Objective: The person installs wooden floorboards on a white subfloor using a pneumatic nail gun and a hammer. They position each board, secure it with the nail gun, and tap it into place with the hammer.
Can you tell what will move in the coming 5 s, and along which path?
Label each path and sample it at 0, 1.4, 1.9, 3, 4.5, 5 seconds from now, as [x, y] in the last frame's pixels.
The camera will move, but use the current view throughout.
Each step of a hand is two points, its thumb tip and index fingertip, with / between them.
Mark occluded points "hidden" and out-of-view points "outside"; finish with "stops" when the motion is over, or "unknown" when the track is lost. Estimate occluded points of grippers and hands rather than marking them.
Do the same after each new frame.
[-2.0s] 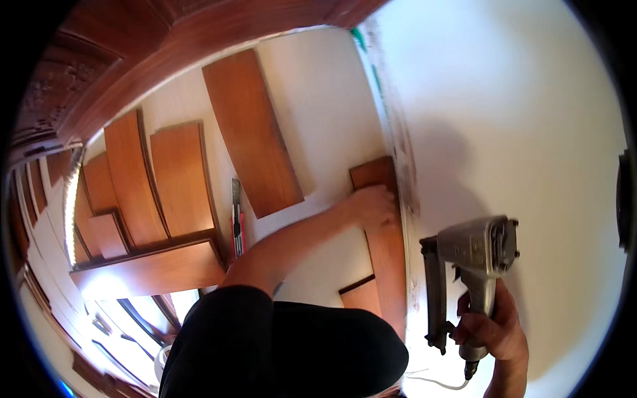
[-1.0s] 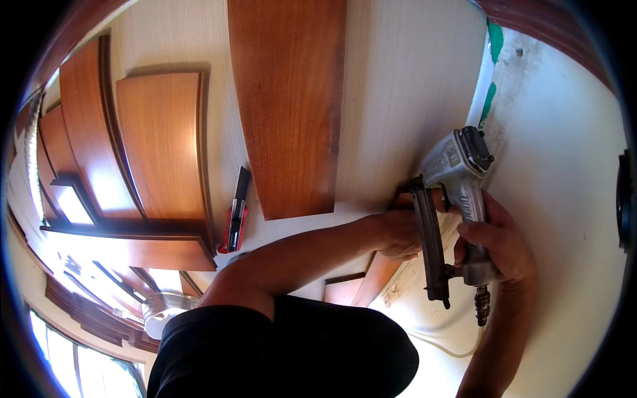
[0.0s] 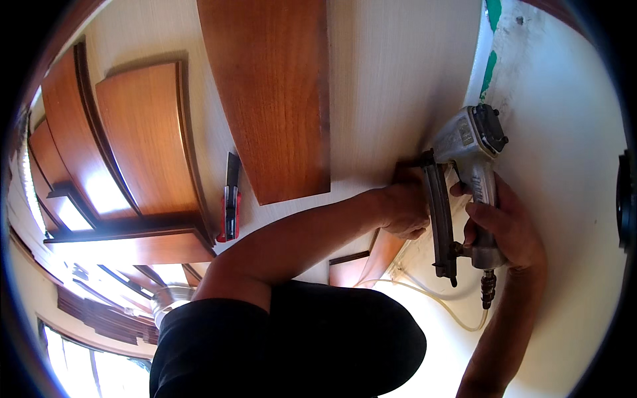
silver pneumatic nail gun: [470, 181] [480, 183] [486, 203] [322, 298] [323, 298] [316, 298]
left hand: [423, 225]/[416, 219] [420, 231]/[409, 224] [419, 226]/[409, 219] [301, 158]/[289, 145] [374, 262]/[375, 267] [370, 253]/[371, 259]
right hand: [473, 209]/[464, 180] [483, 205]/[478, 181] [490, 232]/[488, 202] [317, 321]/[321, 302] [305, 317]/[314, 297] [302, 317]/[308, 297]

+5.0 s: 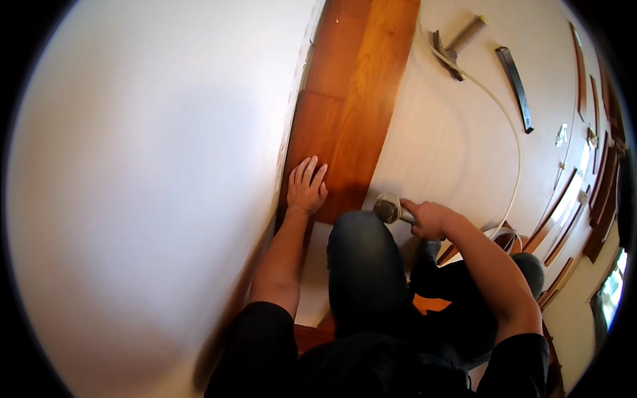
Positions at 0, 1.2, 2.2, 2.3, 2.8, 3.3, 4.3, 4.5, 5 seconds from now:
silver pneumatic nail gun: [395, 211] [397, 213] [329, 261] [329, 261] [324, 266] [319, 273] [315, 277] [356, 283] [426, 250]
right hand: [416, 229]/[406, 202] [407, 233]/[408, 205] [321, 270]/[321, 253] [321, 269]/[320, 253] [316, 272]/[316, 260] [310, 277]/[311, 267] [307, 284]/[308, 275] [345, 293]/[349, 282] [419, 258]/[419, 258]

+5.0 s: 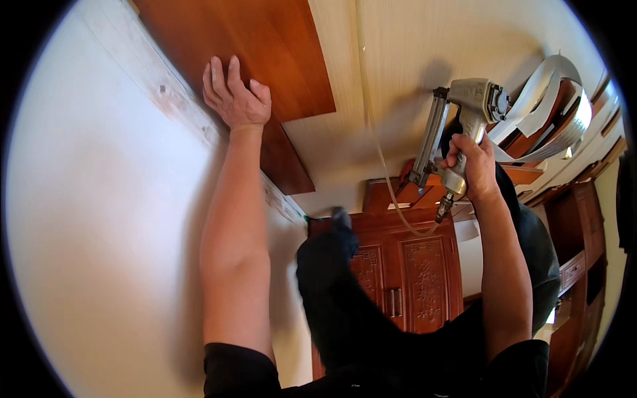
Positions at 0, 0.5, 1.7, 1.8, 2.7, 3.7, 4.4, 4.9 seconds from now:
silver pneumatic nail gun: [466, 119] [461, 134] [327, 195] [328, 198] [329, 209] [332, 207] [469, 18] outside
left hand: [253, 78]/[236, 58] [253, 73]/[236, 53] [253, 77]/[234, 55] [254, 77]/[232, 54] [251, 76]/[226, 55] [249, 78]/[225, 56] [240, 82]/[222, 60] [248, 79]/[230, 57]
right hand: [457, 136]/[457, 134] [452, 121]/[451, 129] [315, 207]/[314, 191] [315, 211]/[314, 196] [323, 217]/[321, 204] [326, 213]/[323, 206] [446, 70]/[482, 38] outside

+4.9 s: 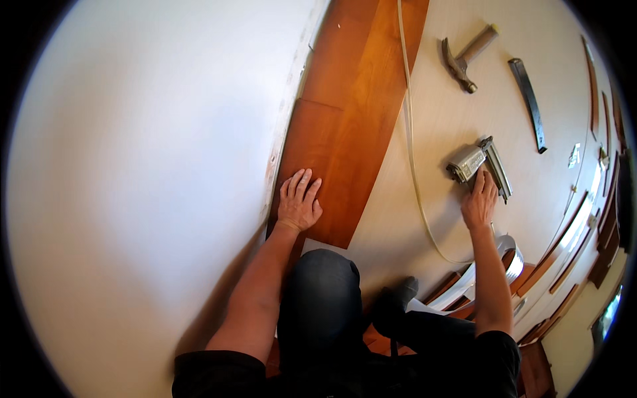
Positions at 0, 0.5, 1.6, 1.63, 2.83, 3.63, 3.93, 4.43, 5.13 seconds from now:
silver pneumatic nail gun: [478, 169] [467, 181] [467, 181] [475, 178] [479, 172] [474, 177] [477, 175] [503, 174] [400, 66]
long orange-brown wooden floorboard: [366, 119] [354, 129] [398, 125] [398, 125] [398, 125] [398, 125] [380, 116] [387, 118] [387, 118]
left hand: [315, 201]/[318, 180] [295, 199]/[299, 188] [307, 187]/[311, 179] [307, 187]/[311, 179] [335, 117]/[335, 111] [360, 27]/[363, 24] [387, 52]/[369, 34] [378, 24]/[370, 14] outside
right hand: [476, 191]/[484, 166] [307, 229]/[304, 199] [458, 171]/[484, 162] [463, 171]/[488, 162] [460, 194]/[477, 169] [458, 203]/[470, 181] [458, 195]/[468, 174] [487, 206]/[504, 179] [407, 58]/[391, 65]

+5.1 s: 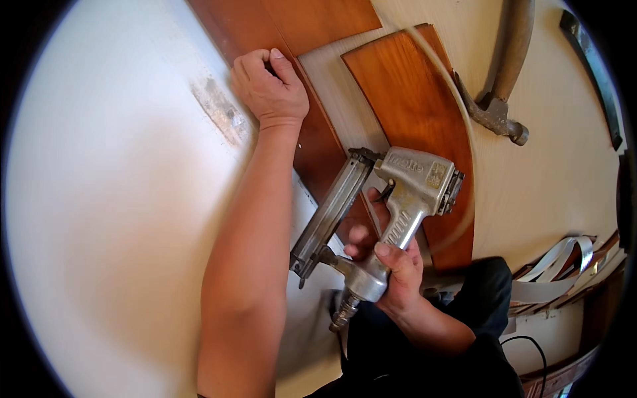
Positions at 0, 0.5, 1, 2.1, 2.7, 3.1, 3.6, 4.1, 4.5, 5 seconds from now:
silver pneumatic nail gun: [391, 204] [384, 196] [400, 227] [396, 236] [412, 255] [396, 244] [396, 238] [426, 280] [408, 269] [406, 261]
left hand: [278, 55]/[272, 57] [281, 67]/[275, 73] [279, 63]/[272, 68] [276, 57]/[268, 65] [277, 55]/[265, 62] [276, 53]/[263, 59] [280, 53]/[268, 59] [271, 49]/[259, 50] [366, 193]/[363, 188] [364, 198]/[366, 192]
right hand: [381, 250]/[382, 200] [367, 237]/[369, 191] [384, 265]/[386, 220] [384, 269]/[386, 229] [395, 288]/[399, 250] [385, 276]/[384, 237] [385, 268]/[381, 235] [409, 309]/[411, 289] [394, 296]/[396, 264] [395, 289]/[393, 256]

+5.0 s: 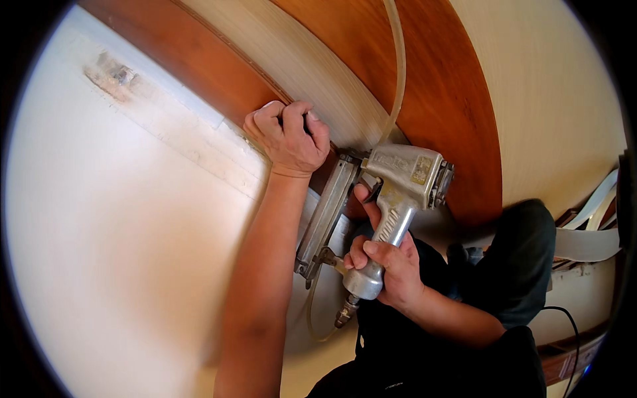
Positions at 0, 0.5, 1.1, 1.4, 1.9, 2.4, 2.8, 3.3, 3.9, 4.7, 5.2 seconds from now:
silver pneumatic nail gun: [386, 200] [398, 217] [388, 212] [389, 208] [412, 225] [399, 222] [402, 234] [402, 231] [414, 243] stops
left hand: [308, 115]/[306, 106] [308, 114]/[305, 104] [310, 115]/[308, 105] [306, 114]/[304, 103] [305, 111]/[302, 100] [305, 111]/[303, 100] [303, 111]/[301, 99] [302, 110]/[300, 99] [295, 108]/[298, 97] [296, 104]/[296, 92] [299, 103]/[298, 94]
right hand: [369, 247]/[366, 195] [375, 254]/[376, 210] [367, 252]/[377, 202] [370, 245]/[374, 204] [400, 262]/[402, 216] [386, 254]/[389, 213] [388, 265]/[387, 230] [392, 262]/[394, 222] [403, 271]/[403, 235] [408, 267]/[407, 233] [406, 261]/[405, 231]

